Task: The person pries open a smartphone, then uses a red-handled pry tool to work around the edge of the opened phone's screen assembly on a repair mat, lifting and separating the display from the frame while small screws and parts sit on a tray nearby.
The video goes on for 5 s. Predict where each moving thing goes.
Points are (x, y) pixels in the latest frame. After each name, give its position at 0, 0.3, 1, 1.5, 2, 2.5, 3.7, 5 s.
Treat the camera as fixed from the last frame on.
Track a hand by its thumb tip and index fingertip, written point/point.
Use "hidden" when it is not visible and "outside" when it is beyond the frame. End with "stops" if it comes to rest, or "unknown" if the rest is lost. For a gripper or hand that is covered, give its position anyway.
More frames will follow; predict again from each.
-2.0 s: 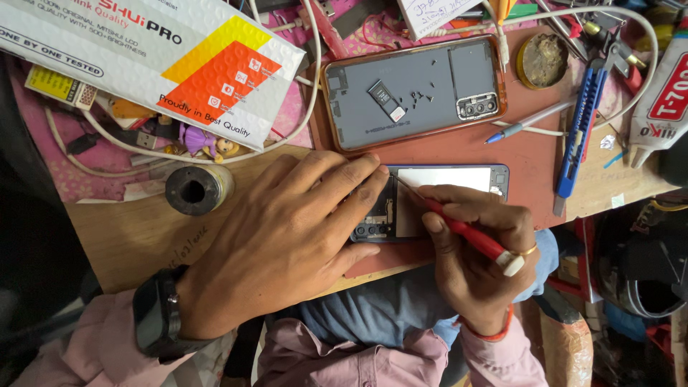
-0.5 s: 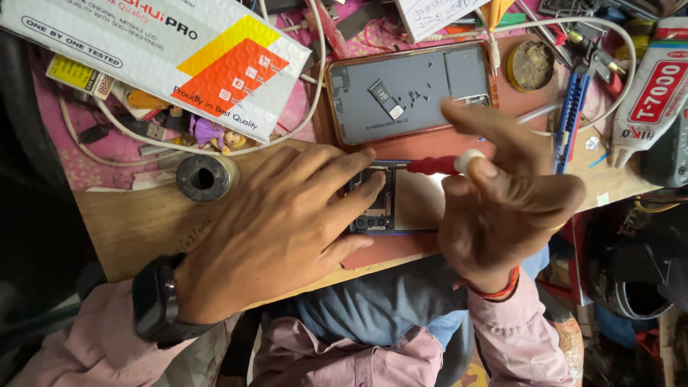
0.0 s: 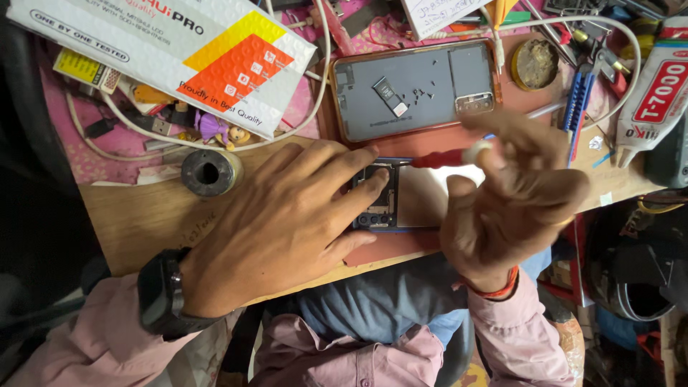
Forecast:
red screwdriver with white cap: (443, 159) (443, 157) (547, 94) (462, 74) (391, 156) (395, 161) (476, 145) (453, 161)
opened blue smartphone: (426, 193) (424, 194) (425, 196) (421, 194) (411, 195) (410, 194) (417, 190) (417, 183)
left hand: (366, 247)/(375, 178) (367, 245)/(374, 179) (364, 245)/(371, 179) (362, 239)/(360, 158) (356, 238)/(359, 137) (355, 231)/(356, 136) (356, 238)/(353, 155) (354, 233)/(349, 152)
right hand: (449, 165)/(499, 160) (458, 157)/(506, 153) (506, 86)/(523, 69) (448, 80)/(447, 73) (378, 167)/(373, 144) (384, 154)/(368, 140) (441, 151)/(435, 135) (425, 165)/(494, 138)

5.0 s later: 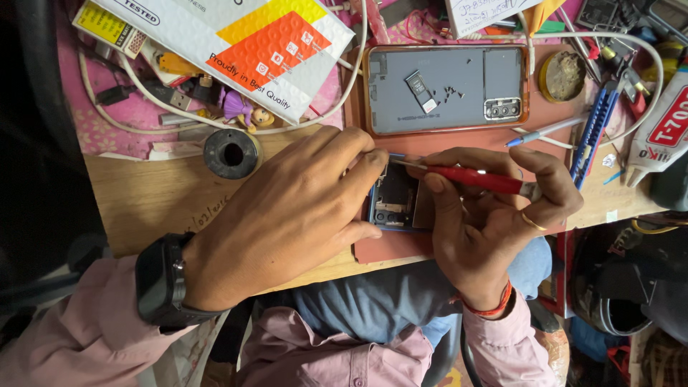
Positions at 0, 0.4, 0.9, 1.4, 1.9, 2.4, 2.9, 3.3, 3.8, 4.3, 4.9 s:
red screwdriver with white cap: (473, 177) (452, 184) (445, 172) (463, 154) (465, 153) (455, 152) (447, 153) (450, 153) (467, 162) (537, 75) (508, 109)
opened blue smartphone: (439, 196) (441, 197) (441, 198) (444, 198) (443, 197) (439, 196) (441, 197) (444, 199) (450, 201) (461, 209) (460, 210)
left hand: (371, 238)/(376, 160) (370, 238)/(375, 160) (373, 239)/(372, 161) (371, 238)/(375, 163) (373, 238)/(377, 161) (372, 240)/(373, 163) (373, 243)/(379, 159) (373, 243)/(382, 158) (375, 242)/(384, 157) (380, 247)/(391, 164) (385, 247)/(402, 145)
right hand: (443, 178)/(517, 160) (427, 178)/(454, 153) (422, 168)/(472, 137) (464, 160)/(572, 141) (466, 165)/(569, 126) (448, 161)/(524, 133) (436, 155)/(520, 153) (440, 158)/(528, 138) (445, 173)/(555, 149) (502, 83)/(527, 78) (474, 113)/(486, 102)

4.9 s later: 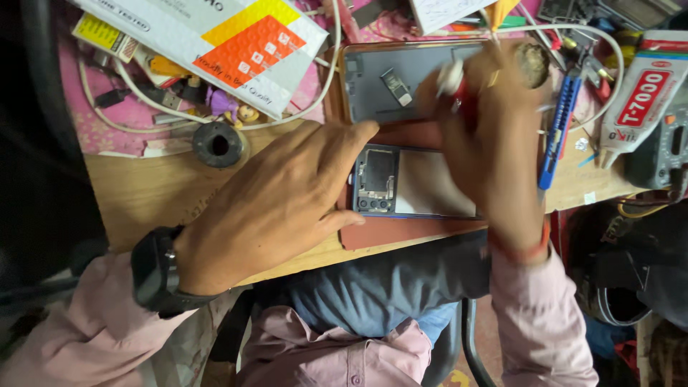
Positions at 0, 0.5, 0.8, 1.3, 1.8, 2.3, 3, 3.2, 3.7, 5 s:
red screwdriver with white cap: (460, 91) (387, 158) (392, 162) (404, 164) (550, 151) (451, 167) (439, 146) (438, 147) (398, 152) (403, 139)
left hand: (361, 224)/(368, 126) (356, 217)/(359, 123) (353, 216)/(359, 124) (354, 220)/(359, 136) (348, 226)/(345, 177) (351, 223)/(348, 154) (346, 220)/(347, 156) (346, 219)/(346, 156) (351, 221)/(350, 146) (350, 216)/(357, 119)
right hand: (432, 97)/(441, 87) (378, 163)/(367, 134) (383, 167)/(365, 145) (382, 166)/(370, 148) (518, 122)/(494, 126) (458, 145)/(492, 136) (416, 144)/(464, 115) (413, 149)/(463, 121) (401, 161)/(404, 110) (411, 147)/(482, 127)

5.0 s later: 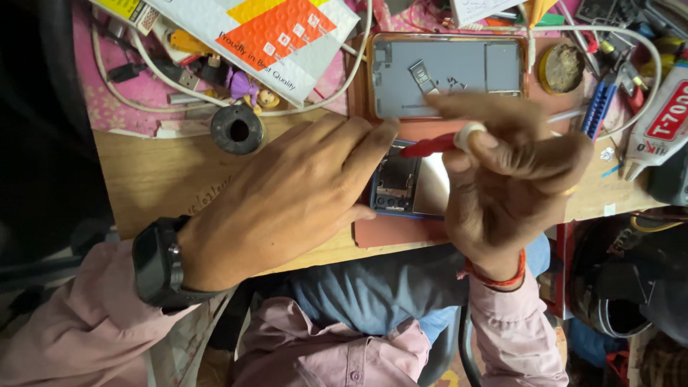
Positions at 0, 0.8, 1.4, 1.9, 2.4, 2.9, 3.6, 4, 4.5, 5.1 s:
red screwdriver with white cap: (432, 145) (426, 148) (433, 151) (468, 117) (496, 89) (508, 73) (449, 162) (458, 168) (454, 169) (480, 183)
left hand: (367, 219)/(384, 120) (369, 220)/(377, 122) (366, 228)/(373, 155) (366, 225)/(363, 173) (368, 225)/(362, 171) (371, 226)/(369, 165) (392, 161)/(404, 146) (399, 180)/(404, 178) (398, 180)/(402, 176) (393, 161)/(407, 160)
right hand: (440, 154)/(518, 140) (411, 168)/(484, 150) (424, 155)/(482, 149) (614, 89)/(669, 70) (467, 89)/(486, 74) (488, 73)/(508, 63) (412, 151)/(420, 143) (415, 171)/(429, 170) (411, 171)/(422, 161) (422, 158)/(425, 151)

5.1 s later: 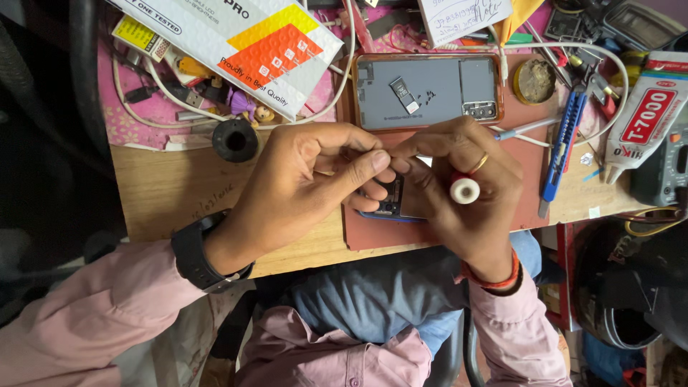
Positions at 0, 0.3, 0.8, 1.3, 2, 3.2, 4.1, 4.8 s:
red screwdriver with white cap: (460, 181) (456, 184) (434, 205) (436, 256) (420, 240) (493, 250) (467, 233) (463, 229)
opened blue smartphone: (428, 188) (428, 188) (428, 188) (428, 187) (425, 181) (421, 176) stops
left hand: (378, 161)/(393, 161) (380, 164)/(394, 163) (377, 158)/(393, 153) (383, 174)/(381, 173) (383, 174)/(384, 167) (376, 157)/(365, 167) (360, 136)/(354, 146) (374, 164)/(362, 164)
right hand: (406, 159)/(408, 152) (402, 158)/(410, 151) (412, 153)/(415, 141) (420, 231)/(421, 205) (412, 234)/(402, 200) (516, 264)/(506, 228) (432, 216)/(513, 226) (425, 216)/(501, 216)

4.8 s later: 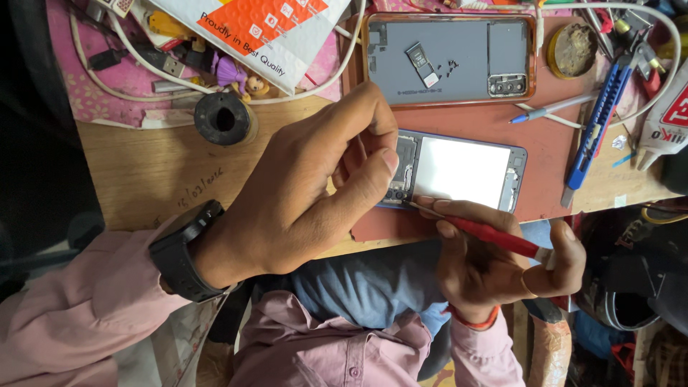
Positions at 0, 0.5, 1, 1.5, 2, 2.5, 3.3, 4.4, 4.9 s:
red screwdriver with white cap: (487, 233) (471, 216) (480, 210) (479, 210) (473, 224) (470, 227) (463, 229) (474, 230) (488, 227)
left hand: (391, 162)/(375, 160) (396, 177)/(387, 162) (353, 191)/(364, 181) (357, 190)/(374, 176) (350, 193)/(372, 178) (350, 191)/(372, 176) (348, 191)/(370, 179) (348, 191)/(364, 185) (348, 191)/(369, 182)
right hand: (441, 213)/(536, 223) (460, 219)/(509, 201) (467, 220)/(549, 215) (463, 217)/(552, 212) (463, 243)/(543, 237) (484, 221)/(546, 223) (451, 251)/(537, 242) (465, 249)/(542, 247) (472, 212)/(591, 246)

